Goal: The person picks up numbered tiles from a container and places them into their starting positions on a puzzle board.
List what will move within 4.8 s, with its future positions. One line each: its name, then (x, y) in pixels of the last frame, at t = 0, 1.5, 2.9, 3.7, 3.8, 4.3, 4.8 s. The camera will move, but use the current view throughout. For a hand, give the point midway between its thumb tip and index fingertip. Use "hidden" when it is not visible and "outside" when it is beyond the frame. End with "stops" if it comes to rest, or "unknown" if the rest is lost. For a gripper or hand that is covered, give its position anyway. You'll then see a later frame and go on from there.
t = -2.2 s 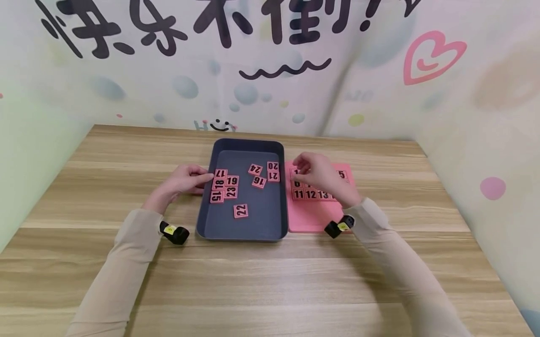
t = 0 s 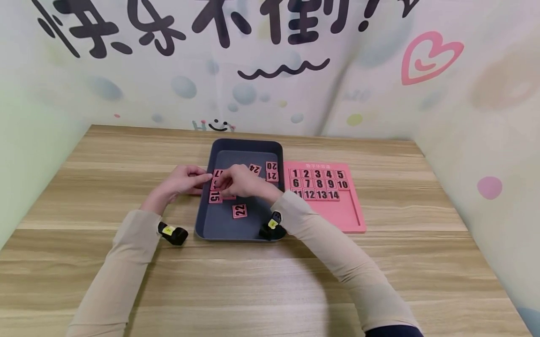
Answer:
pink number tile 15: (216, 197) (225, 185) (334, 212) (339, 210) (341, 211) (347, 201) (347, 195)
right hand: (218, 190) (226, 186) (336, 214) (339, 213) (342, 213) (349, 203) (349, 198)

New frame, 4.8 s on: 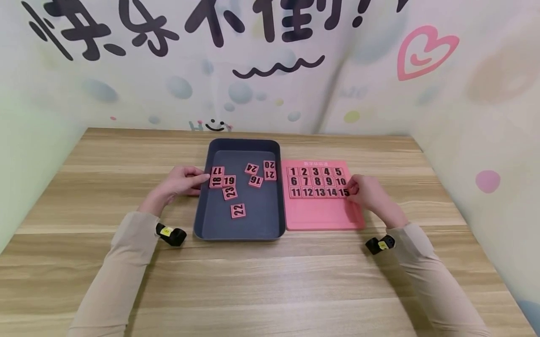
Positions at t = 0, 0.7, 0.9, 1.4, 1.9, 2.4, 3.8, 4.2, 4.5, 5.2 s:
pink number tile 16: (256, 181) (256, 181) (256, 181) (256, 181) (255, 181) (257, 180) (307, 209) (306, 209) (308, 209) (304, 204)
right hand: (347, 195) (298, 171) (282, 169) (258, 172) (251, 181) (253, 181) (303, 209) stops

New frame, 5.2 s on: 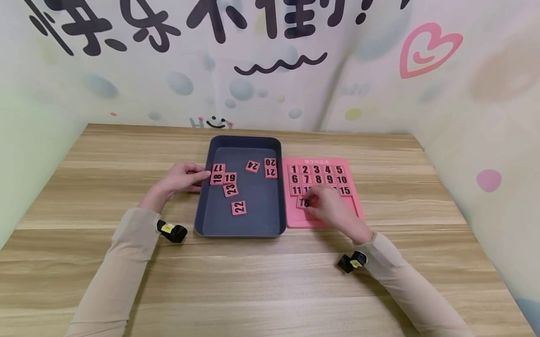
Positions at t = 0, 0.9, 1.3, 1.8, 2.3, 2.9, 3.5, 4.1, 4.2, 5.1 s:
pink number tile 17: (219, 168) (219, 168) (219, 168) (219, 168) (219, 168) (219, 166) (220, 166) (238, 157) (243, 157) (297, 182)
right hand: (304, 205) (296, 192) (267, 171) (233, 156) (219, 162) (219, 165) (220, 166) (238, 160) (243, 160) (298, 185)

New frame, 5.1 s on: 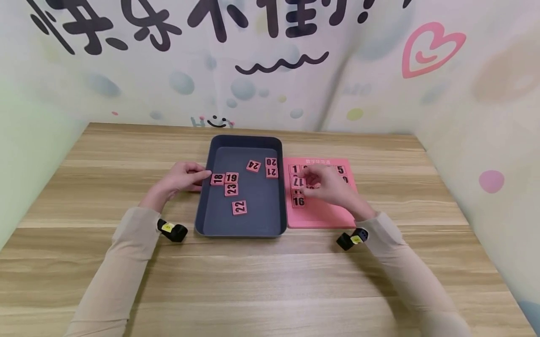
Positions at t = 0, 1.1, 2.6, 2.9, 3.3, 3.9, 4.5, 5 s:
pink number tile 17: (298, 182) (320, 207) (314, 205) (311, 201) stops
right hand: (299, 185) (321, 209) (319, 213) (316, 209) (314, 206) (277, 179) (229, 171) (217, 171)

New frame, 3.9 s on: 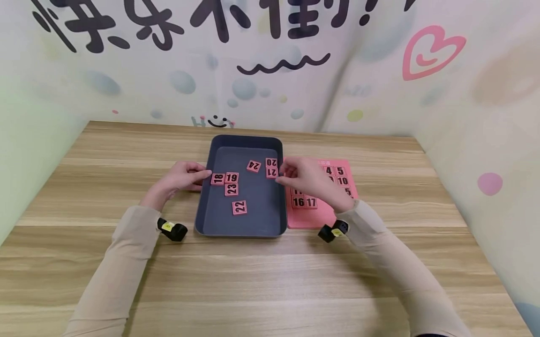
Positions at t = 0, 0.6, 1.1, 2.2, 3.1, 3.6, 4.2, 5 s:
pink number tile 18: (218, 179) (218, 179) (218, 179) (220, 174) (266, 164) (295, 175) (312, 189) (312, 194)
right hand: (278, 179) (230, 170) (218, 171) (217, 173) (262, 167) (290, 177) (308, 190) (311, 195)

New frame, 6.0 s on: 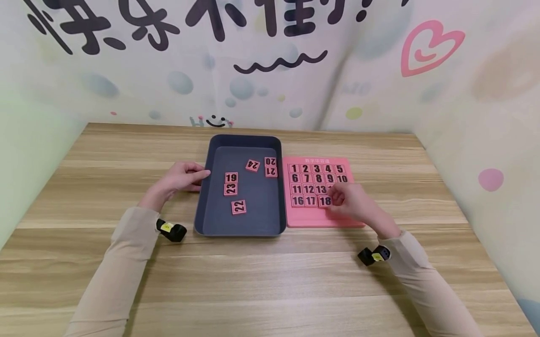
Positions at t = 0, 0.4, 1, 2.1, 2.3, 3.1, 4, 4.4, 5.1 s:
pink number tile 19: (231, 177) (231, 177) (231, 177) (231, 177) (231, 177) (231, 177) (230, 178) (230, 178) (252, 165)
right hand: (327, 204) (326, 205) (325, 202) (266, 170) (250, 167) (232, 171) (231, 178) (230, 178) (252, 166)

